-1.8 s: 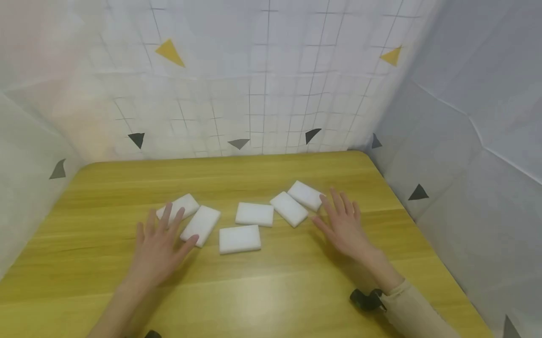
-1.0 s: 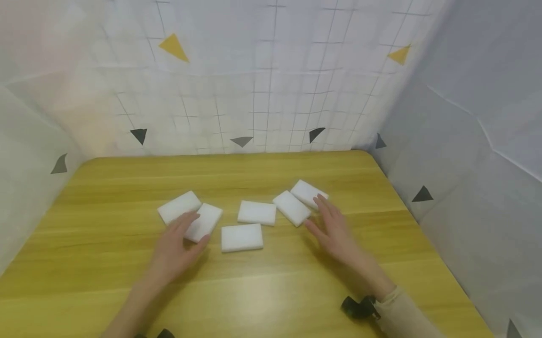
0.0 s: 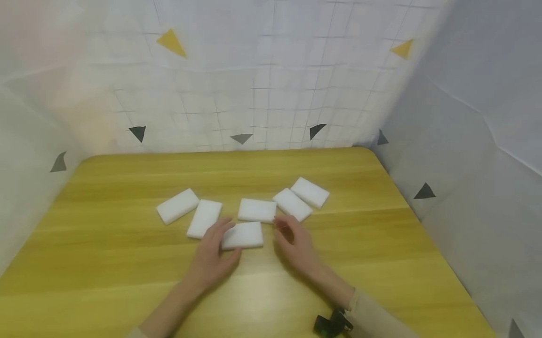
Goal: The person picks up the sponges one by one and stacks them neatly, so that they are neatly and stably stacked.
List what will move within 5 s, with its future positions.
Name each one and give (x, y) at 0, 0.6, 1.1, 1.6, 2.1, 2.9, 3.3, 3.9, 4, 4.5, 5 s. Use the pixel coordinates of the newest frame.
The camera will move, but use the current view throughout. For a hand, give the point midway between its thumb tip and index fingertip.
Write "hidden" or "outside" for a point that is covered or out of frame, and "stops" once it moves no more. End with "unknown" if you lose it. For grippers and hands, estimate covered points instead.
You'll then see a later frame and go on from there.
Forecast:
white rectangular sponge: (243, 236) (243, 236) (247, 239) (249, 240) (251, 242) (254, 243) (256, 246) stops
left hand: (243, 237) (243, 240) (243, 240) (244, 241) (246, 243) (246, 244) (247, 248) stops
right hand: (281, 227) (281, 230) (278, 231) (277, 233) (275, 239) (275, 240) (277, 246) (274, 248) (273, 248) (292, 228) (308, 214)

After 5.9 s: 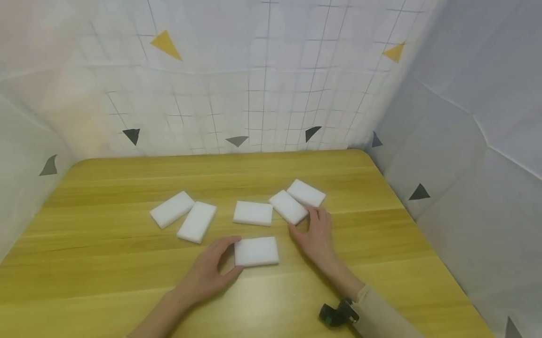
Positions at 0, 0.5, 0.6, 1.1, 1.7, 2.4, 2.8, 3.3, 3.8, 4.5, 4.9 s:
white rectangular sponge: (288, 207) (288, 207) (288, 208) (291, 204) (291, 203) (290, 202) (288, 203) (285, 205) (281, 208) (273, 215) (270, 219)
right hand: (303, 218) (304, 218) (304, 218) (307, 215) (307, 214) (307, 213) (305, 214) (302, 215) (298, 217) (294, 222) (292, 224)

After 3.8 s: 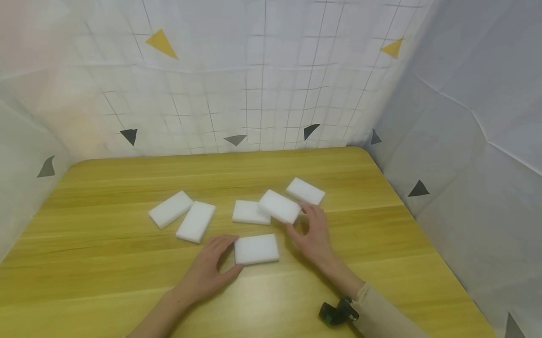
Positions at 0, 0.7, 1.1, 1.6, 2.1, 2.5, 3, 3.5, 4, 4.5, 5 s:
white rectangular sponge: (257, 250) (256, 250) (256, 250) (256, 251) (257, 253) (257, 257) (256, 259) stops
white rectangular sponge: (279, 207) (271, 214) (268, 218) (264, 223) (260, 230) (258, 236) (257, 239) (256, 245) stops
right hand: (297, 215) (293, 220) (291, 222) (287, 226) (283, 231) (281, 235) (279, 239) (278, 242) (277, 243) stops

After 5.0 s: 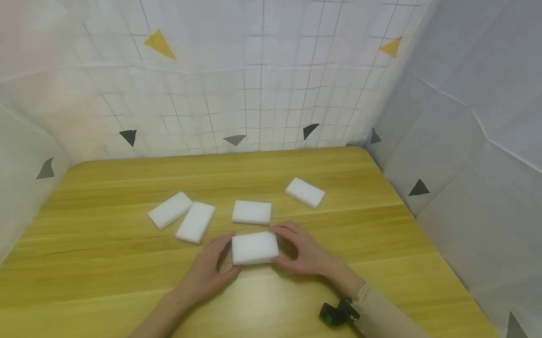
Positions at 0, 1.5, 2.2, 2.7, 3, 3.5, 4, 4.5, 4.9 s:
right hand: (276, 246) (276, 244) (276, 244) (278, 237) (288, 222) (308, 205) (320, 199) stops

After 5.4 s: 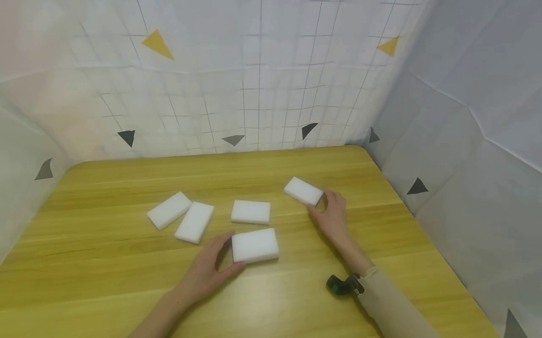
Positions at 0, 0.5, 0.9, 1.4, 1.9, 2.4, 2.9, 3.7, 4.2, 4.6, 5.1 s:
white rectangular sponge: (303, 192) (302, 192) (302, 192) (302, 192) (304, 191) (302, 191) (300, 193) (289, 198) (286, 200) (283, 201) (279, 205)
right hand: (321, 199) (320, 199) (320, 200) (320, 200) (321, 199) (321, 200) (317, 202) (307, 206) (305, 207) (303, 208) (299, 212)

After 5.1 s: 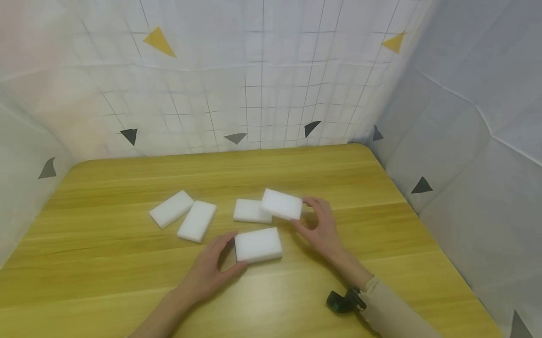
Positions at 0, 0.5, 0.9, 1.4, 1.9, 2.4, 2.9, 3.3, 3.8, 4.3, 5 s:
white rectangular sponge: hidden hidden (258, 245) (257, 248) (257, 251) (258, 254) stops
white rectangular sponge: (281, 205) (276, 211) (271, 218) (266, 228) (265, 231) (261, 234) (261, 236) (260, 237) stops
right hand: (302, 211) (298, 216) (293, 223) (289, 228) (289, 230) (285, 235) (285, 235) (284, 236) stops

